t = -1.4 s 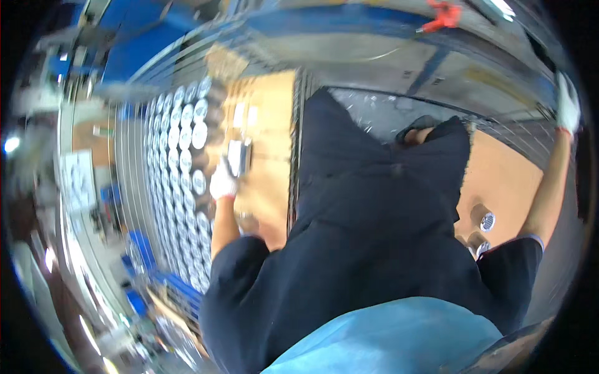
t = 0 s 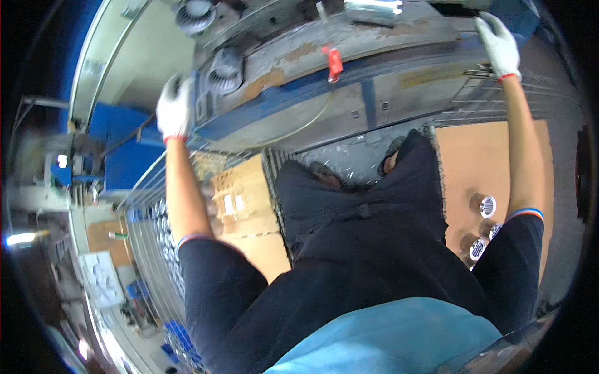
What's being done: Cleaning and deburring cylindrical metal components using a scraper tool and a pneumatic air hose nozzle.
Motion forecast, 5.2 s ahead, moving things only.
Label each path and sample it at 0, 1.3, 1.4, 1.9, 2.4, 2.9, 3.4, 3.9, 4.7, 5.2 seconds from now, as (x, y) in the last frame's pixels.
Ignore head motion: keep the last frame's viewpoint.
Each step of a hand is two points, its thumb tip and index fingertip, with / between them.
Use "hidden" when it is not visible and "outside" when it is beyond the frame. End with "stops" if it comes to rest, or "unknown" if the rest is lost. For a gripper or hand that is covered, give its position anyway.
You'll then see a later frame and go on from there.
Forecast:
red air blow gun: (334, 62) (334, 62) (334, 62) (334, 62) (334, 62) (334, 62) (334, 62) (334, 62) (322, 50) (458, 180)
finned metal cylinder: (373, 10) (373, 10) (373, 10) (373, 10) (373, 10) (373, 10) (373, 10) (372, 5) (484, 193) (478, 190)
left hand: (194, 79)/(183, 75) (170, 107)/(170, 107) (170, 107)/(171, 106) (171, 108)/(172, 107) (171, 108)/(172, 108) (170, 110)/(171, 109) (169, 110)/(170, 110) (172, 105)/(171, 105) (343, 66)/(320, 42) (450, 186)/(444, 174)
right hand: (478, 21)/(482, 14) outside outside outside outside unknown

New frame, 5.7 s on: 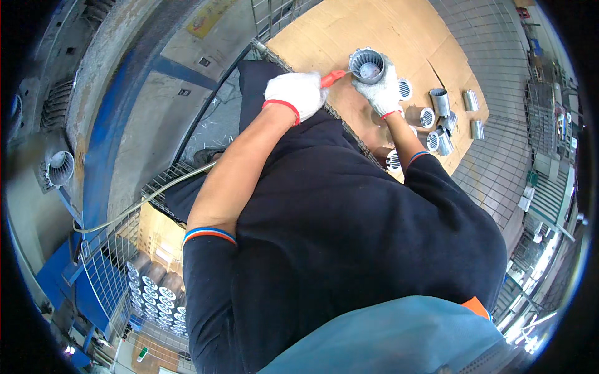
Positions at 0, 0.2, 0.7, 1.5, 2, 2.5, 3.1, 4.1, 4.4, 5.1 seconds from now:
red air blow gun: (331, 79) (335, 78) (337, 77) (330, 79) (334, 76) (336, 78) (331, 78) (83, 99) (91, 102) (100, 88)
finned metal cylinder: (367, 66) (368, 65) (358, 68) (358, 67) (354, 69) (351, 70) (352, 70) (364, 122) (362, 133) (362, 133)
left hand: (326, 90)/(312, 88) (325, 91)/(313, 87) (331, 89)/(315, 86) (325, 92)/(307, 90) (329, 88)/(312, 86) (328, 90)/(313, 88) (324, 92)/(308, 88) (109, 79)/(88, 86) (118, 86)/(96, 94) (86, 218)/(77, 222)
right hand: (354, 80)/(375, 56) (355, 78)/(377, 55) (350, 79)/(358, 59) (350, 79)/(363, 55) (345, 84)/(352, 57) (343, 86)/(353, 58) (345, 85)/(353, 60) (363, 129)/(360, 115) (328, 83)/(329, 64) outside

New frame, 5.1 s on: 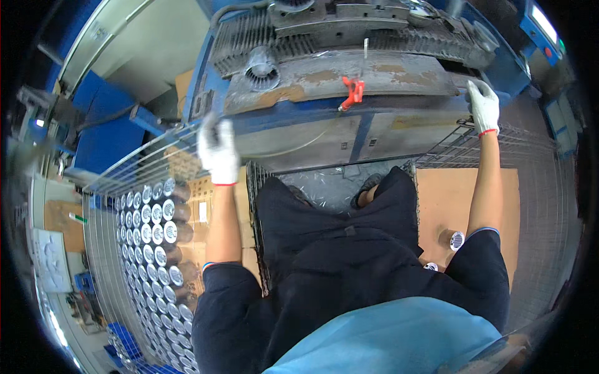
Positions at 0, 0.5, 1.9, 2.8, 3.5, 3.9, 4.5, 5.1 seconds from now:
finned metal cylinder: hidden outside outside outside outside outside outside (408, 22)
left hand: (224, 122)/(212, 113) (172, 93)/(171, 93) (180, 94)/(182, 96) (181, 92)/(185, 98) (182, 91)/(186, 98) (183, 91)/(187, 99) (182, 95)/(185, 103) (181, 93)/(182, 100)
right hand: (467, 81)/(466, 82) (465, 83)/(464, 86) (465, 82)/(466, 83) (468, 83)/(468, 85) (467, 84)/(468, 86) (466, 85)/(467, 87) (397, 14)/(423, 2) (400, 33)/(416, 11)

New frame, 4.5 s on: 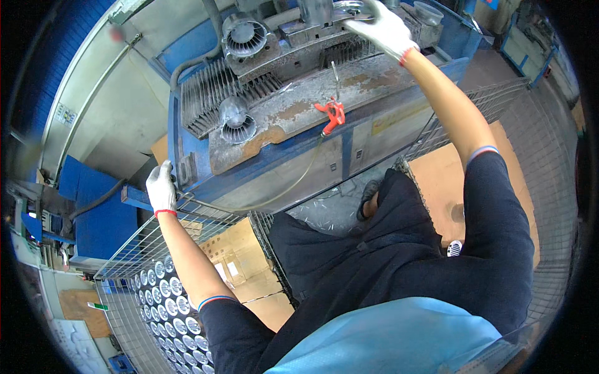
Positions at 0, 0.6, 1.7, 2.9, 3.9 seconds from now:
finned metal cylinder: (316, 10) (362, 28) hidden (372, 58) (372, 58)
finned metal cylinder: (244, 35) (244, 35) (211, 63) (283, 30) (271, 32)
finned metal cylinder: (237, 120) (237, 120) (237, 120) (239, 116) (191, 67)
left hand: (167, 161)/(172, 169) (166, 160)/(168, 166) (186, 76)/(184, 56) (236, 122)/(220, 109) (185, 71)/(174, 66)
right hand: (351, 25)/(370, 4) (359, 43)/(366, 15) (335, 51)/(320, 10) (276, 23)/(300, 4) (389, 27)/(396, 11)

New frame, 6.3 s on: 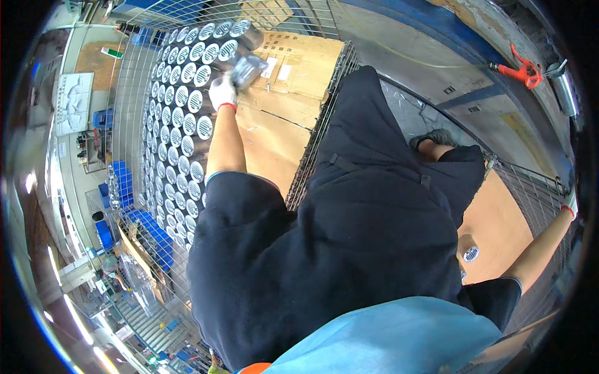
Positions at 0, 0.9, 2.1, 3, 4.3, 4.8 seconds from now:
finned metal cylinder: (246, 71) (336, 5) outside stops
left hand: (221, 75)/(218, 79) outside outside outside outside outside

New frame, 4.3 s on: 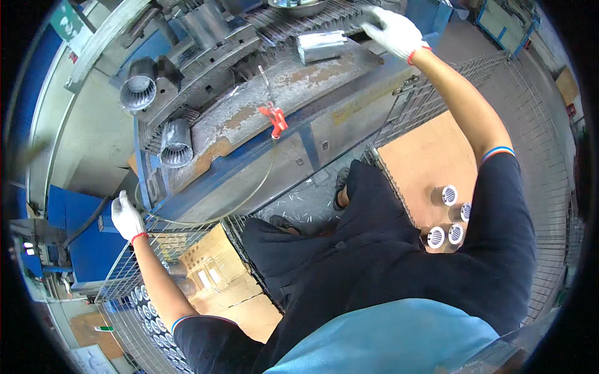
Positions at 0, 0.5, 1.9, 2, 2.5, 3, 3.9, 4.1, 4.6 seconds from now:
red air blow gun: (275, 119) (275, 119) (275, 119) (275, 119) (275, 119) (275, 119) (282, 114) (388, 160) (416, 195)
finned metal cylinder: (321, 46) (321, 46) (321, 46) (321, 46) (321, 46) (313, 43) (439, 178) (437, 181) (438, 190)
left hand: (122, 192)/(124, 198) (122, 188)/(126, 192) (123, 187)/(128, 190) (123, 187)/(127, 190) (123, 189)/(127, 193) (122, 187)/(123, 190) (296, 113)/(276, 92) (383, 168)/(377, 150) (411, 204)/(401, 195)
right hand: (363, 25)/(365, 9) outside outside outside outside (326, 55)/(310, 30) (431, 185)/(439, 164) (428, 193)/(445, 172) (430, 202)/(447, 181)

